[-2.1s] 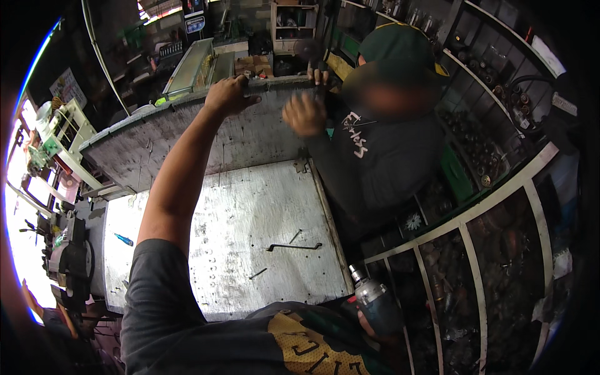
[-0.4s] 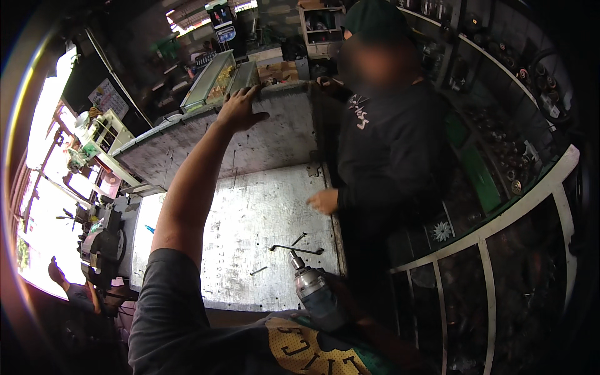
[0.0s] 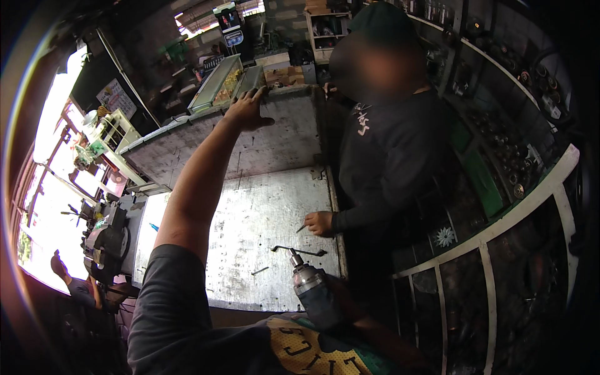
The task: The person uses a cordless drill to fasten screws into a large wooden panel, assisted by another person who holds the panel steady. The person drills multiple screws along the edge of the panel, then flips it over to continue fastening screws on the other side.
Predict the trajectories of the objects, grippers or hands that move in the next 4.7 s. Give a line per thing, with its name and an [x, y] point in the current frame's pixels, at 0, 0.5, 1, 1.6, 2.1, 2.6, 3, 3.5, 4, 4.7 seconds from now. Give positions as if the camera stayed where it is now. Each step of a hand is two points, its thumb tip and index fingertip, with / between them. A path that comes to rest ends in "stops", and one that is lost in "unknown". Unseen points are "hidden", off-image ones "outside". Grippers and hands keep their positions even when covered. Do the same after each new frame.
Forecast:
cordless drill: [314, 291] [337, 288] [347, 297] [339, 303] [348, 301] [353, 299] [351, 299] [350, 302] [351, 301] [345, 297]
left hand: [269, 120]/[262, 85] [229, 117]/[223, 92] [219, 111]/[214, 108] [219, 114]/[211, 107] [220, 116]/[214, 106] [219, 121]/[213, 106] [183, 127]/[176, 110] [160, 132]/[155, 132] [162, 135]/[154, 129] [159, 133]/[145, 123]
right hand: [313, 288]/[309, 283] [319, 293]/[323, 278] [332, 295]/[340, 287] [332, 298]/[332, 298] [337, 296]/[337, 295] [341, 298]/[341, 295] [340, 300]/[342, 297] [339, 302]/[344, 291] [338, 303]/[348, 287] [335, 292]/[341, 281]

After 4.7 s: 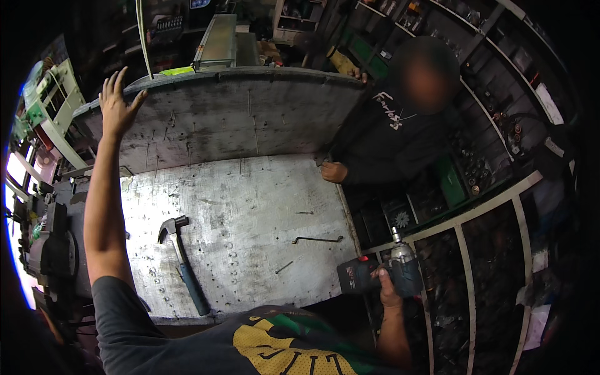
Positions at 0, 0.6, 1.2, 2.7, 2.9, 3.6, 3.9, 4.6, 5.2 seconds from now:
cordless drill: [390, 272] [377, 191] [358, 168] [356, 165] [357, 165] [357, 166] [357, 167] [354, 173] [357, 176]
left hand: [145, 88]/[127, 69] [352, 187]/[359, 188] [329, 168]/[332, 165] [324, 170]/[329, 167] [323, 170]/[330, 168] [324, 169]/[332, 165] [324, 151]/[329, 144] [351, 139]/[353, 138] [353, 141]/[355, 142]
right hand: [380, 271]/[381, 261] [369, 198]/[368, 196] [351, 172]/[352, 172] [348, 167]/[350, 172] [348, 168]/[350, 172] [348, 169]/[351, 173] [348, 168]/[351, 173] [341, 168]/[344, 173] [343, 170]/[346, 175]

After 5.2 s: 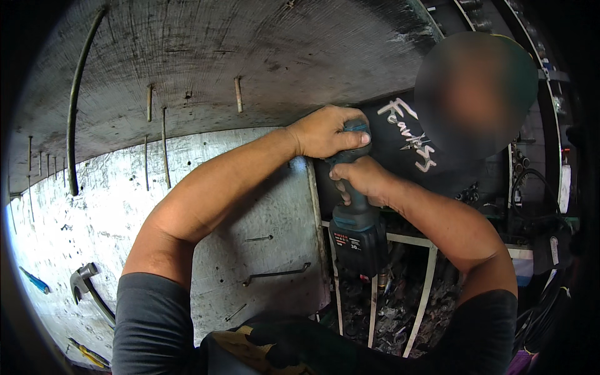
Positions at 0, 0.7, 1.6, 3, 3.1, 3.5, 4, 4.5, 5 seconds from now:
cordless drill: [354, 197] [355, 196] [353, 196] [341, 199] [340, 199] [339, 200] [340, 198] [340, 199] [350, 210]
left hand: [369, 141]/[364, 132] [366, 140]/[362, 131] [361, 142]/[357, 130] [349, 144]/[348, 136] [348, 144]/[347, 135] [347, 145]/[346, 136] [346, 144]/[346, 135] [341, 142]/[340, 129] [301, 168]/[302, 147]
right hand: [331, 173]/[333, 181] [330, 174]/[332, 181] [327, 176]/[328, 182] [316, 176]/[318, 182] [316, 176]/[317, 182] [316, 177]/[317, 182] [315, 178]/[317, 182] [314, 174]/[315, 182] [336, 212]/[336, 213]

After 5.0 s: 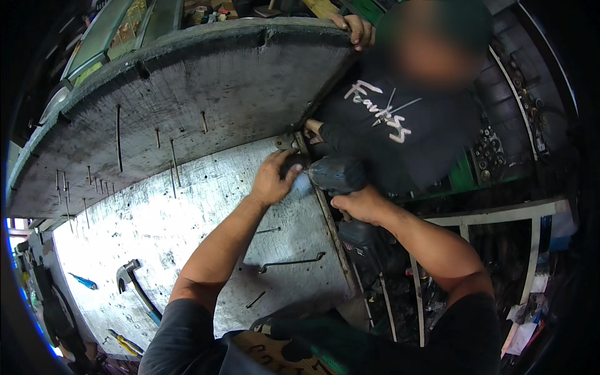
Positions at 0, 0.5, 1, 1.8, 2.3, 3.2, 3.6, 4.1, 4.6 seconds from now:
cordless drill: [347, 195] [333, 184] [329, 184] [340, 184] [382, 293] [357, 289] [350, 282] [337, 313] [255, 229]
left hand: [295, 166]/[295, 149] [322, 117]/[328, 127] [313, 122]/[321, 125] [275, 176]/[261, 130] [154, 63]/[132, 61] [157, 303]/[132, 294] outside [111, 354]/[90, 357] [169, 69]/[147, 41]
right hand: [332, 198]/[335, 200] [310, 166]/[313, 172] [308, 169]/[310, 174] [324, 190]/[325, 184] [383, 290]/[369, 282] [343, 295]/[350, 283] [343, 286]/[343, 275] [333, 314]/[330, 299] [277, 208]/[268, 199]

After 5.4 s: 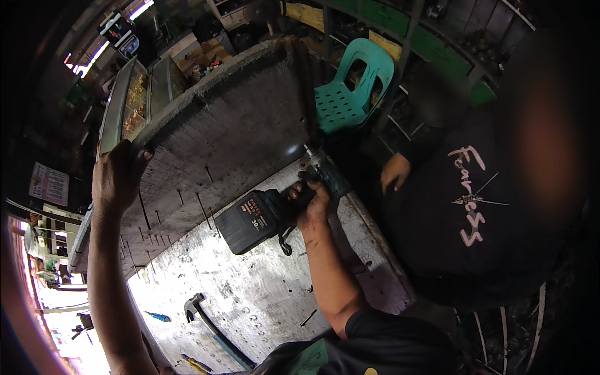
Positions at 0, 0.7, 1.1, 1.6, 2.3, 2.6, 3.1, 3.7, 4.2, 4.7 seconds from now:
cordless drill: [286, 202] [284, 203] [288, 200] [296, 212] [306, 254] [323, 228] [341, 195] [340, 193] [344, 188] [347, 220]
left hand: [149, 150]/[131, 154] [147, 157]/[131, 162] [148, 153]/[131, 159] [151, 148]/[131, 156] [156, 144]/[136, 151] [161, 144]/[146, 148] [148, 151]/[145, 150] [142, 153]/[141, 152] [149, 155]/[145, 154] [160, 143]/[150, 145]
right hand: [311, 179]/[302, 175] [305, 182]/[299, 180] [308, 179]/[303, 178] [318, 194]/[308, 186] [316, 224]/[312, 221] [311, 205]/[313, 209] [324, 166]/[327, 172] [323, 168]/[326, 173] [326, 169]/[330, 173] [338, 205]/[337, 198]

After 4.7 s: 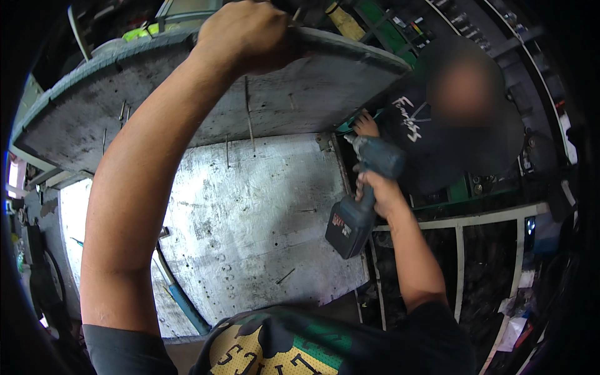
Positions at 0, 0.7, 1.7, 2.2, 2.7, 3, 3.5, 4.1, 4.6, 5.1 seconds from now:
cordless drill: [366, 189] [374, 277] [354, 268] [369, 256] [366, 262] stops
left hand: [302, 48]/[273, 39] [260, 56]/[246, 30] [211, 130]/[201, 94] [97, 256]/[78, 249] [76, 197]/[63, 161] [86, 179]/[78, 161] [86, 180]/[77, 171] [87, 181]/[78, 173] [89, 179]/[79, 173] [90, 179]/[83, 166]
right hand: [360, 177]/[355, 173] [351, 265]/[354, 254] [340, 250]/[344, 244] [360, 258]/[359, 248] [353, 305]/[381, 299] [296, 340]/[323, 333] [99, 223]/[99, 209] [102, 194]/[107, 180] [99, 195]/[103, 180] [97, 196]/[102, 181]

